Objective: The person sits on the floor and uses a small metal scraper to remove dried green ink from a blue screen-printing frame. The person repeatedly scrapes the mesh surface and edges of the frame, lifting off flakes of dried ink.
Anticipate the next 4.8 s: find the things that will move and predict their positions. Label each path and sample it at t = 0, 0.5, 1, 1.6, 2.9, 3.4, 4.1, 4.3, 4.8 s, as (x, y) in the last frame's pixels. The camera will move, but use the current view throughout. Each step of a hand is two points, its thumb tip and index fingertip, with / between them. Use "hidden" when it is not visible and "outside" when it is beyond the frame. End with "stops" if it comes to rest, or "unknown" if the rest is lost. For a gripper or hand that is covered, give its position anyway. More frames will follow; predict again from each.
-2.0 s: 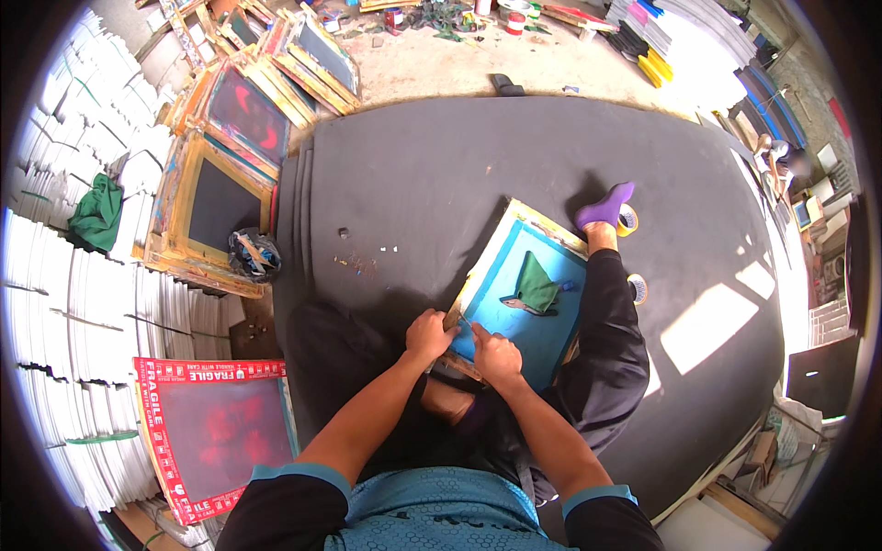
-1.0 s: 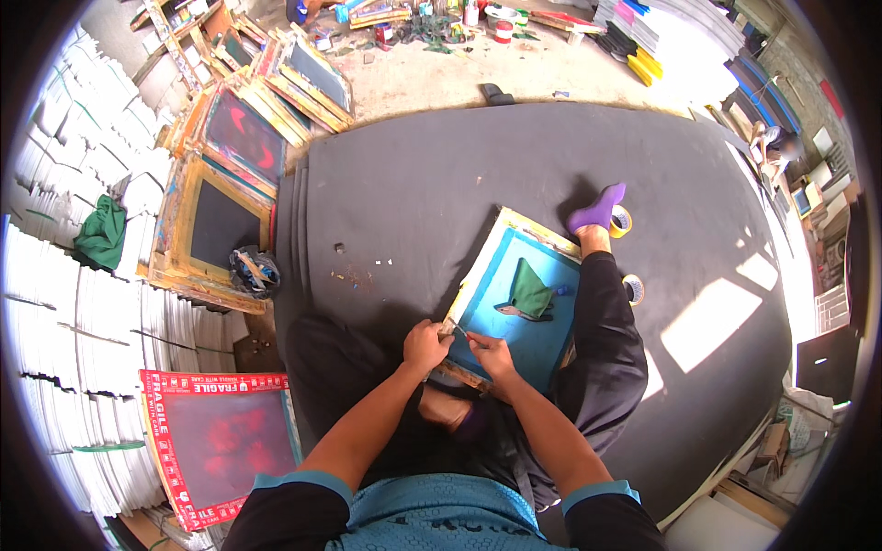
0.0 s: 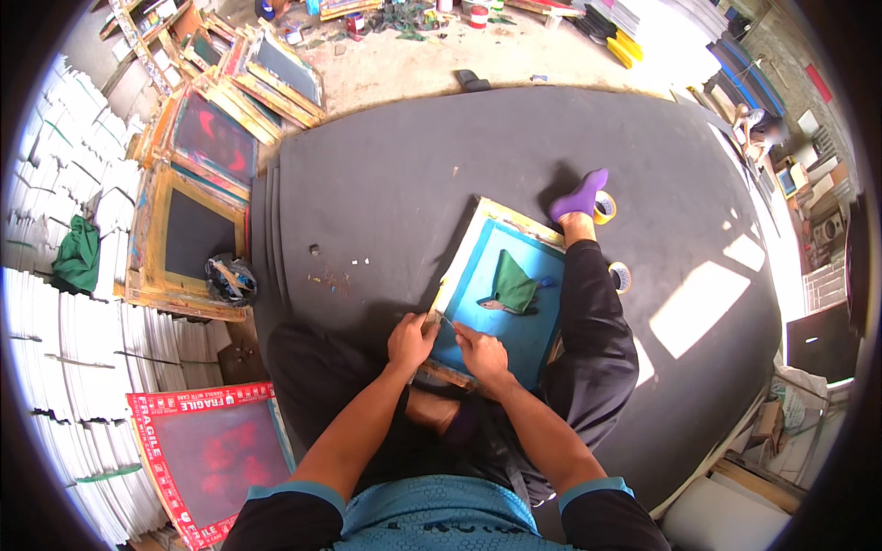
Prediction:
small metal scraper with red handle: (448, 322) (450, 323) (448, 320) (454, 325) (453, 309) (455, 311) (461, 302) (460, 303) (454, 299)
right hand: (459, 338)/(457, 324) (457, 342)/(456, 330) (462, 338)/(461, 326) (464, 327)/(453, 330) (465, 329)/(466, 318) (463, 321)/(463, 312) (471, 319)/(468, 306) (469, 319)/(466, 306) (464, 323)/(463, 307)

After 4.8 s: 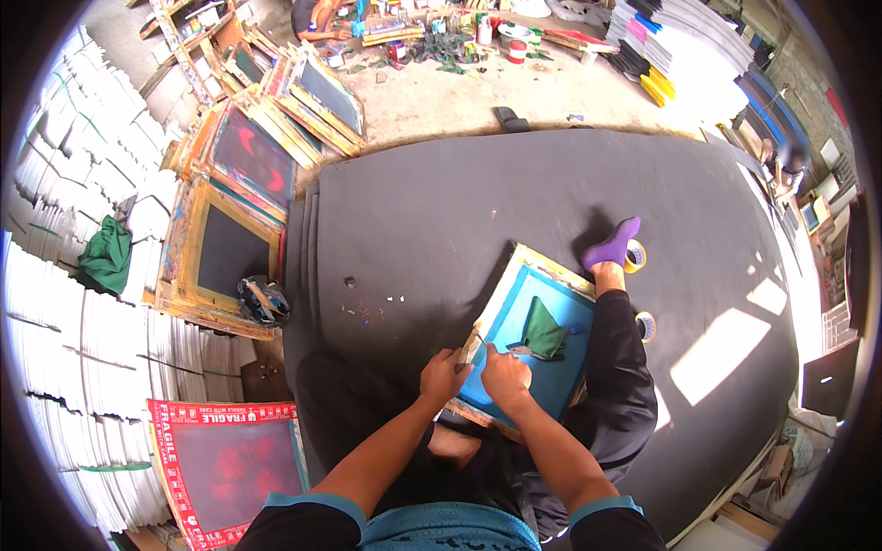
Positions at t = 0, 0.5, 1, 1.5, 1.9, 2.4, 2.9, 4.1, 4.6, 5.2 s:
left hand: (471, 368)/(462, 351) (470, 369)/(460, 352) (468, 367)/(456, 351) (467, 365)/(457, 350) (469, 364)/(458, 348) (471, 365)/(458, 351) (471, 364)/(460, 351) (469, 363)/(458, 352) (472, 362)/(459, 352) (471, 320)/(465, 320)
right hand: (492, 365)/(491, 349) (490, 367)/(492, 349) (493, 361)/(489, 348) (492, 358)/(492, 344) (496, 350)/(493, 339) (499, 353)/(498, 340) (499, 354)/(496, 341) (496, 349)/(495, 342) stops

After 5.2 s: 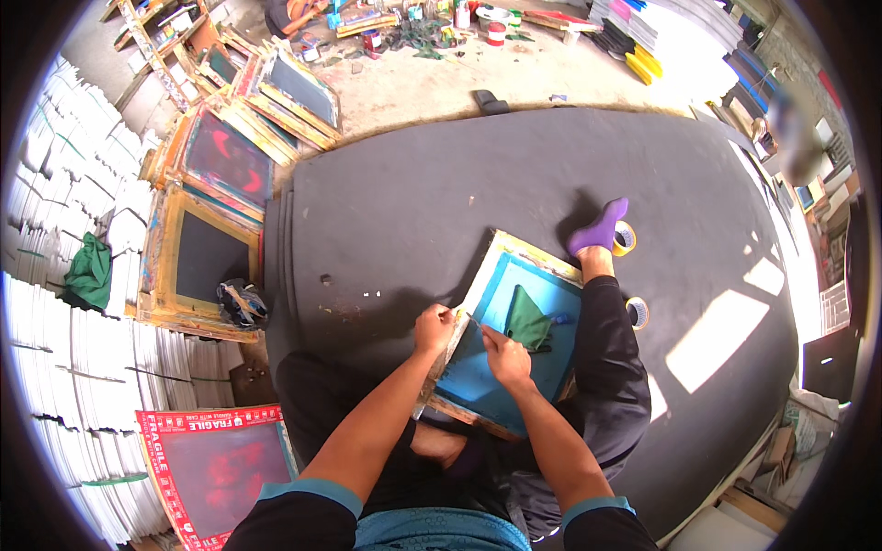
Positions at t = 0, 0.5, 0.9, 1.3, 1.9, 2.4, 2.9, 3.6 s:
small metal scraper with red handle: (475, 322) (476, 318) (476, 319) (471, 313) (474, 321) (476, 321) (428, 332) (480, 334)
strip of old brownish tape: (453, 328) (454, 330) (456, 330) (455, 333) (454, 329) (456, 330) (423, 393) (439, 363)
left hand: (453, 311)/(447, 312) (450, 322)/(447, 324) (448, 327)/(447, 325) (448, 336)/(446, 331) (453, 337)/(450, 326) (460, 346)/(449, 328) (418, 312)/(422, 319) (449, 351)/(437, 341)
right hand: (485, 339)/(484, 327) (483, 337)/(482, 323) (486, 340)/(482, 320) (481, 330)/(479, 318) (483, 339)/(483, 325) (483, 339)/(482, 325) (439, 346)/(438, 334) (484, 352)/(485, 336)

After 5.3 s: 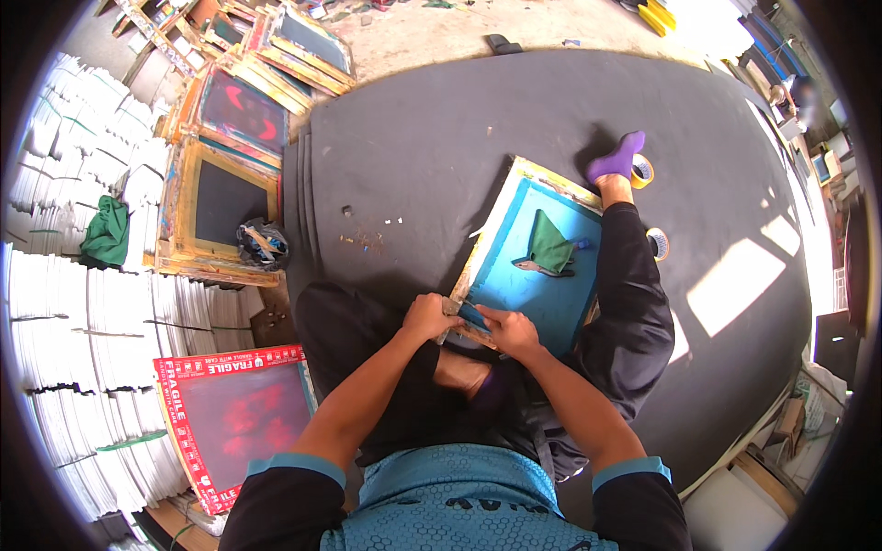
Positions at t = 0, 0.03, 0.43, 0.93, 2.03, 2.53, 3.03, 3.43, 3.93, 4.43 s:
right hand: (487, 322)/(479, 306) (487, 320)/(479, 305) (488, 311)/(480, 300) (489, 305)/(481, 305) (485, 321)/(479, 299) (488, 312)/(479, 298) (484, 308)/(478, 297) (484, 307)/(477, 300) (482, 307)/(477, 295) (476, 297)/(468, 291)

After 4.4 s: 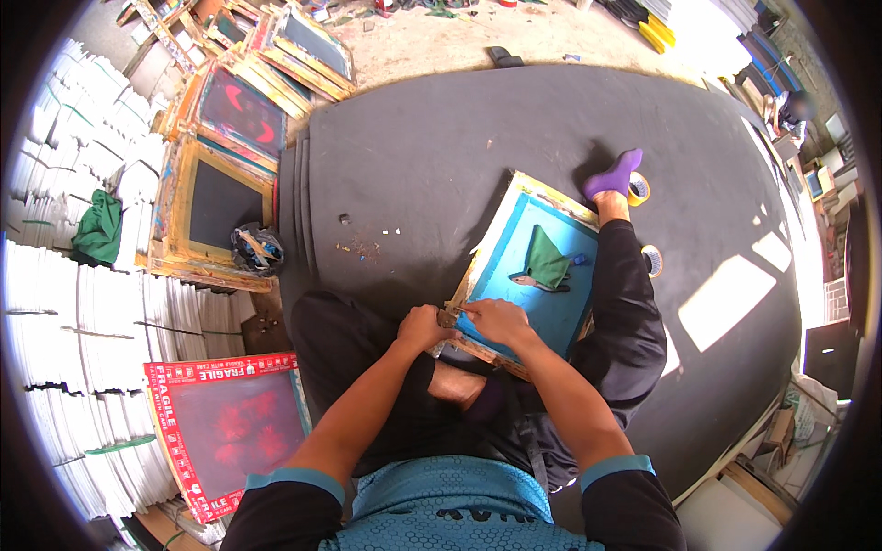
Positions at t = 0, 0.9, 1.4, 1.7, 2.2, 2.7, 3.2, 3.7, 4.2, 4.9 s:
small metal scraper with red handle: (460, 309) (471, 320) (469, 320) (469, 319) (473, 322) (471, 320) stops
right hand: (472, 315)/(464, 309) (485, 339)/(480, 322) (482, 344)/(477, 323) (485, 342)/(480, 326) (482, 335)/(477, 321) (482, 337)/(478, 321) (485, 332)/(481, 316) (485, 334)/(480, 317) (484, 340)/(478, 319) (480, 329)/(475, 317)

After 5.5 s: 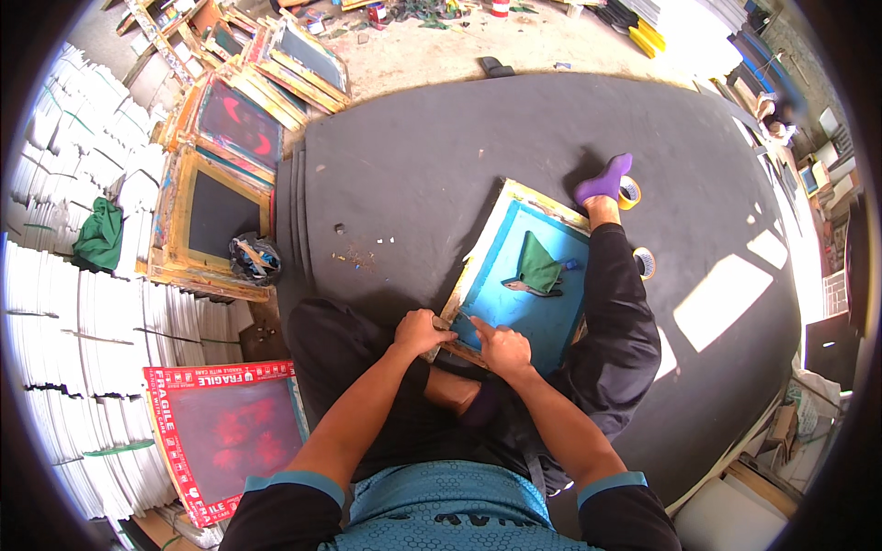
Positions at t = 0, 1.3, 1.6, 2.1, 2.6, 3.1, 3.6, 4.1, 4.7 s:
strip of old brownish tape: (441, 322) (438, 326) (435, 322) (439, 321) (439, 322) (449, 309) (454, 303) stops
left hand: (457, 339)/(435, 328) (453, 343)/(432, 333) (451, 336)/(430, 327) (454, 336)/(434, 327) (454, 334)/(433, 326) (455, 311)/(447, 304) (454, 307)/(447, 306) (447, 305)/(447, 297) (446, 305)/(441, 297)

